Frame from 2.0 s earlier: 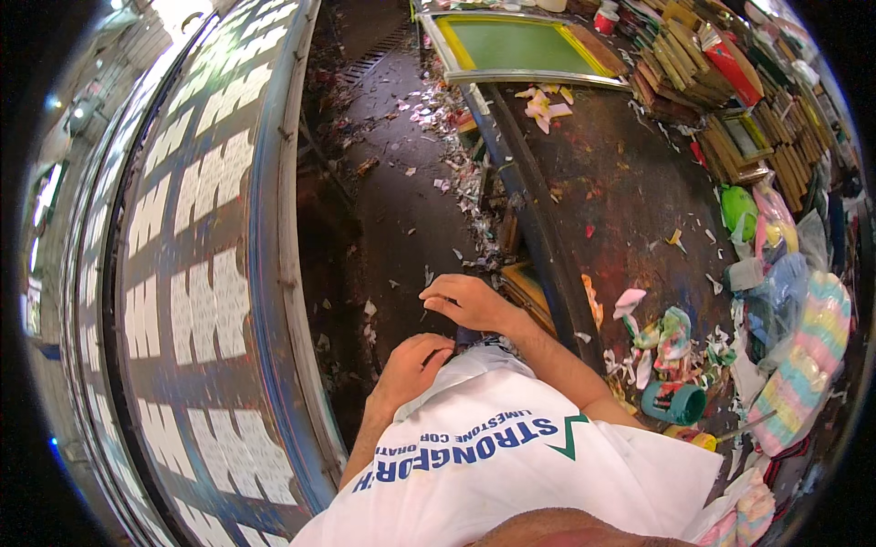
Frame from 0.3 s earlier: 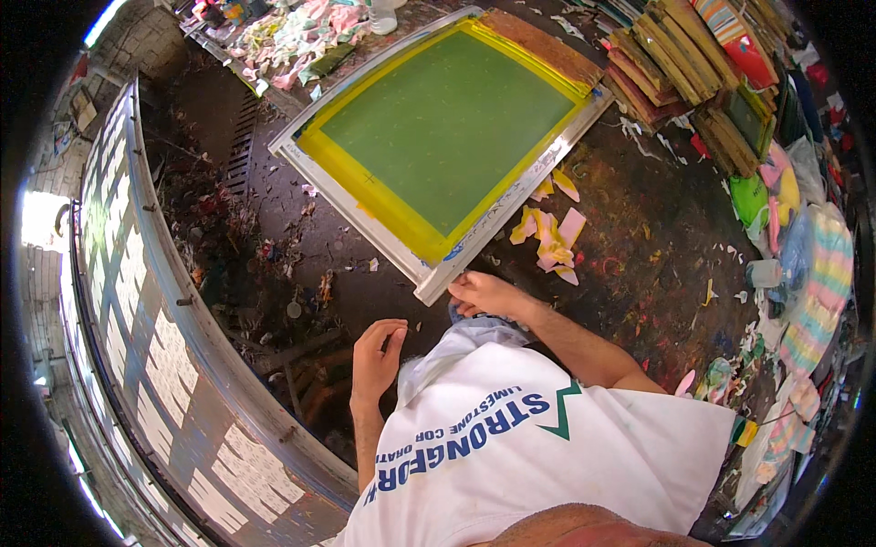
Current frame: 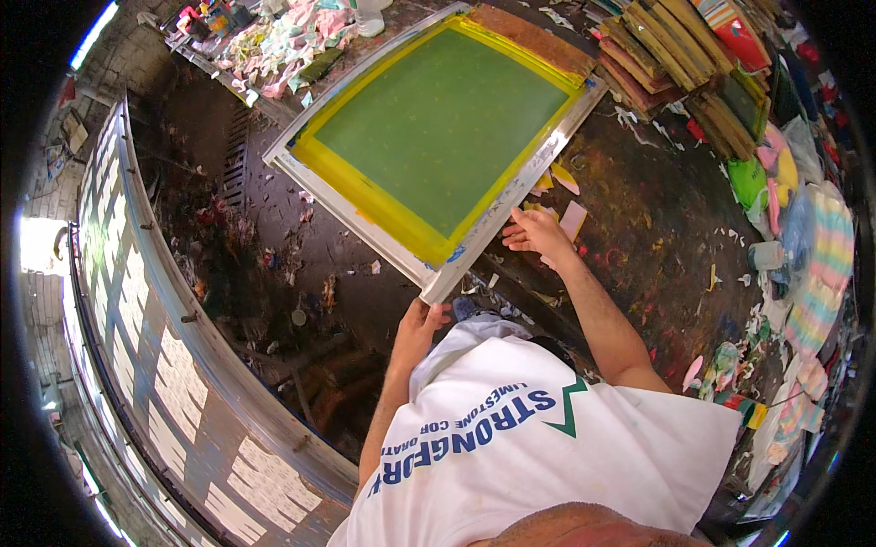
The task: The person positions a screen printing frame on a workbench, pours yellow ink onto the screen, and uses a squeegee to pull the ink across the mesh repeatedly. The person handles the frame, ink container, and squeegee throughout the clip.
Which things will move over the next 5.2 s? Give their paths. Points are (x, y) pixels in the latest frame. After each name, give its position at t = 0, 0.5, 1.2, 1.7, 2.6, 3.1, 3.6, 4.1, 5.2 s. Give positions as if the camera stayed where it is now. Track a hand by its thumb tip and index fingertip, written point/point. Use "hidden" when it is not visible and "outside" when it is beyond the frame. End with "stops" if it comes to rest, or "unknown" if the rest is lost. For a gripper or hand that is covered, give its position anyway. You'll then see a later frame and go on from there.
aluminium screen printing frame with green mesh: (438, 133) (375, 154) (297, 262) (265, 262) (246, 252) (248, 239) (217, 322) hidden hidden
wooden squeegee: (531, 41) (522, 52) (492, 111) (473, 130) (421, 211) (430, 212) (374, 240) (583, 340) (749, 492)
left hand: (432, 302)/(436, 298) (366, 301)/(388, 295) (429, 243)/(427, 230) (366, 272)/(355, 254) (237, 325)/(241, 307) (253, 324)/(254, 308) (240, 406)/(230, 402) outside (751, 512)/(731, 526)
right hand: (511, 210)/(506, 223) (452, 208)/(444, 215) (285, 314)/(294, 315) (273, 363)/(279, 352) (357, 91)/(369, 87) (355, 103)/(351, 114) (289, 96)/(285, 113) (194, 132)/(213, 180) outside

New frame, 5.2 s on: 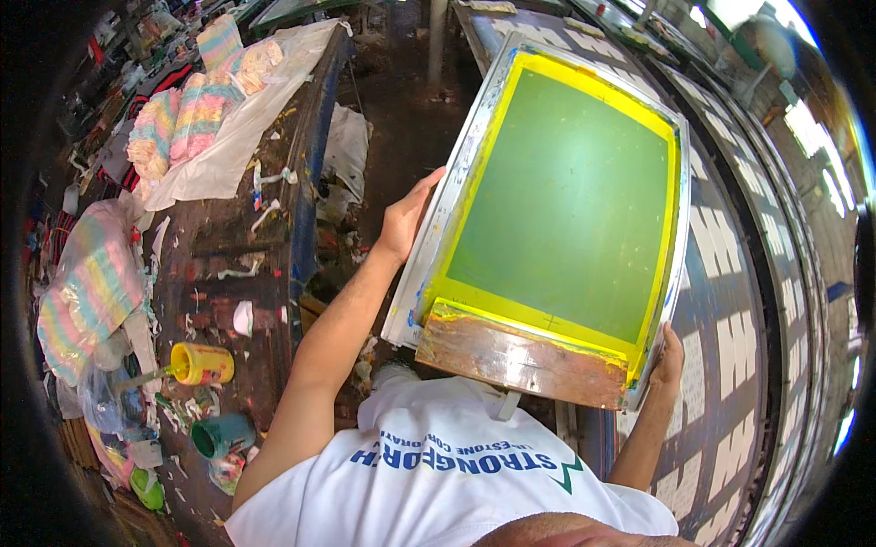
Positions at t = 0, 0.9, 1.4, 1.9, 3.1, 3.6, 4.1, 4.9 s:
aluminium screen printing frame with green mesh: (561, 219) (539, 100) (539, 70) (533, 53) (541, 43) (529, 51) (517, 53) (523, 55)
wooden squeegee: (523, 357) (496, 150) (503, 91) (492, 61) (504, 40) (503, 44) (494, 49) (494, 52)
left hand: (430, 184)/(453, 171) (479, 70)/(476, 76) (493, 42)/(489, 46) (499, 28)/(499, 33) (531, 21)/(531, 24) (533, 26)/(535, 29) (524, 30)/(526, 31) (522, 34)/(522, 33)
right hand: (670, 330)/(658, 325) (630, 186)/(624, 195) (614, 135)/(604, 141) (593, 108)/(585, 110) (568, 72)/(567, 82) (560, 76)/(560, 86) (548, 80)/(552, 91) (542, 78)/(549, 91)

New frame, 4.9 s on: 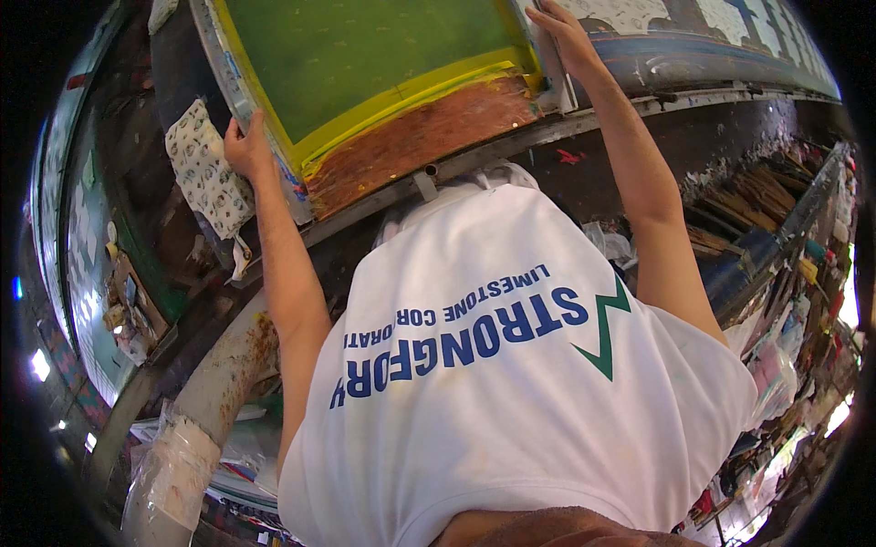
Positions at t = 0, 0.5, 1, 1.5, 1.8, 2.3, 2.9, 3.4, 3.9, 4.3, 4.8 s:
aluminium screen printing frame with green mesh: (381, 66) (393, 66) (391, 67) (393, 74) (395, 72) (390, 62) (403, 63) (401, 62) (375, 23) (374, 13) (373, 23)
wooden squeegee: (418, 139) (418, 139) (418, 139) (417, 142) (416, 143) (385, 85) (417, 97) (417, 99) (417, 101) (409, 95) (407, 107)
left hand: (258, 109)/(238, 117) (272, 111)/(254, 115) (269, 111)/(250, 121) (262, 112)/(247, 123) (258, 111)/(247, 120) (264, 105)/(255, 109) (273, 86)/(257, 77) (275, 85)/(268, 69) (272, 90)/(267, 76) (269, 97)/(263, 84) (263, 105)/(256, 91)
right hand: (532, 13)/(533, 3) (526, 20)/(533, 2) (536, 38)/(545, 18) (486, 130)/(463, 104) (472, 139)/(433, 124) (431, 69)/(401, 63) (423, 102)/(409, 84) (426, 101)/(405, 91) (428, 104)/(403, 95) (406, 113)/(392, 90) (401, 116)/(395, 102)

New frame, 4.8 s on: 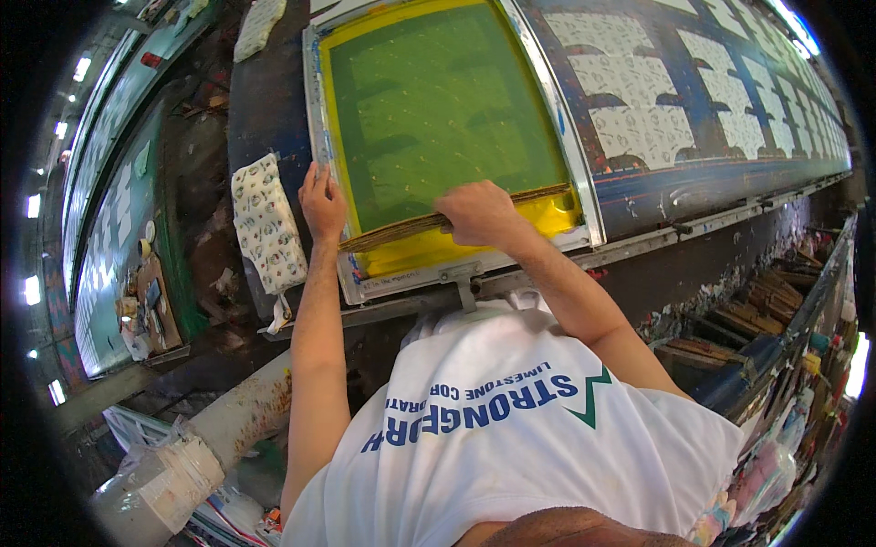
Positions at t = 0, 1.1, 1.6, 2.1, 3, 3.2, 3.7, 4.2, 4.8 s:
aluminium screen printing frame with green mesh: (441, 130) (437, 148) (437, 156) (440, 155) (443, 137) (441, 131) (434, 119) (435, 113) (431, 120)
wooden squeegee: (458, 219) (454, 239) (453, 240) (453, 238) (456, 236) (454, 235) (460, 213) stops
right hand: (455, 230)/(452, 216) (446, 247)/(447, 237) (446, 243)/(446, 235) (450, 241)/(446, 230) (450, 242)/(446, 231) (450, 240)/(444, 229) (461, 228)/(455, 214) (456, 231)/(453, 216) (462, 222)/(454, 214)

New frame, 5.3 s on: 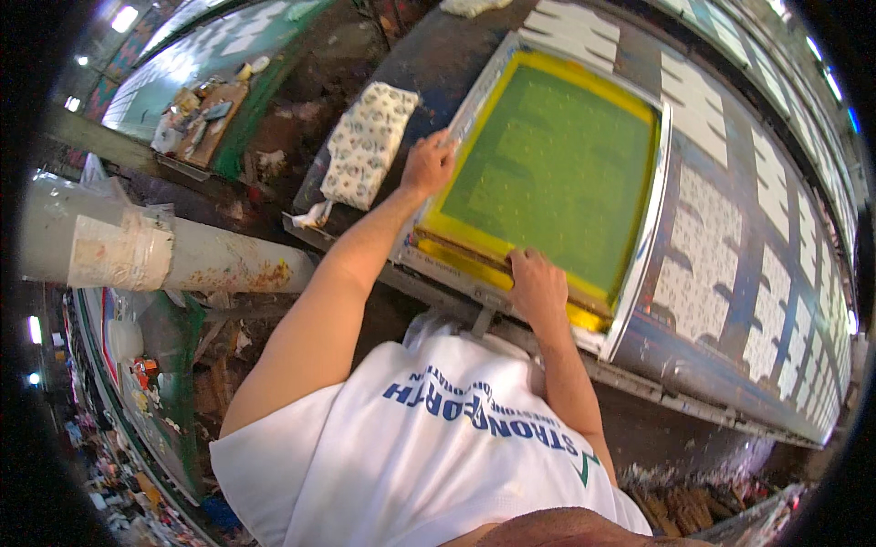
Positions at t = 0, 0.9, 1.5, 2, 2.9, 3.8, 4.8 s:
aluminium screen printing frame with green mesh: (547, 181) (542, 218) (535, 227) (536, 233) (539, 230) (550, 191) (544, 188)
wooden squeegee: (515, 273) (519, 271) (536, 267) (534, 269) (547, 264) (532, 262) (581, 106)
left hand: (450, 153)/(455, 143) (460, 153)/(464, 138) (456, 149)/(460, 141) (460, 153)/(464, 140) (466, 152)/(469, 135) (453, 154)/(463, 141) (432, 162)/(447, 149)
right hand: (519, 277)/(519, 264) (532, 281)/(531, 266) (549, 288)/(550, 265) (549, 284)/(546, 265) (559, 280)/(560, 265) (536, 279)/(537, 255) (580, 113)/(586, 108)

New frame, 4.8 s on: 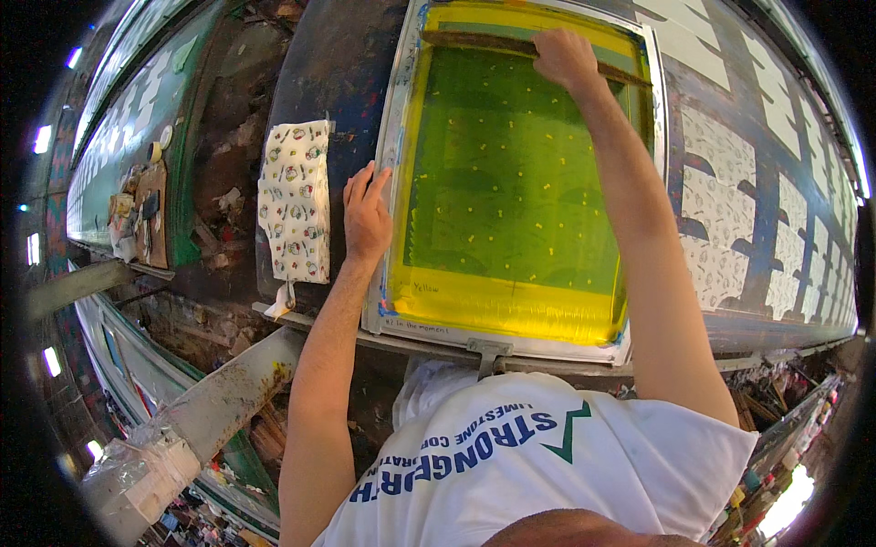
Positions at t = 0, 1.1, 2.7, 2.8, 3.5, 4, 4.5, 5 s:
aluminium screen printing frame with green mesh: (517, 178) (514, 214) (516, 224) (517, 223) (512, 199) (532, 186) (577, 181) (685, 229)
wooden squeegee: (537, 52) (540, 123) (516, 286) (515, 291) (501, 316) (499, 320) (521, 325) (653, 337)
left hand: (375, 193)/(386, 170) (381, 184)/(392, 159) (386, 170)/(393, 146) (385, 169)/(393, 146) (373, 162)/(379, 145) (384, 176)/(375, 155) (386, 157)/(378, 134) (582, 193)/(582, 165)
right hand: (539, 62)/(544, 52) (545, 139)/(545, 129) (527, 314)/(522, 292) (525, 319)/(518, 297) (525, 364)/(521, 345) (623, 274)/(645, 261) (660, 286)/(678, 269) (731, 294)/(742, 282)

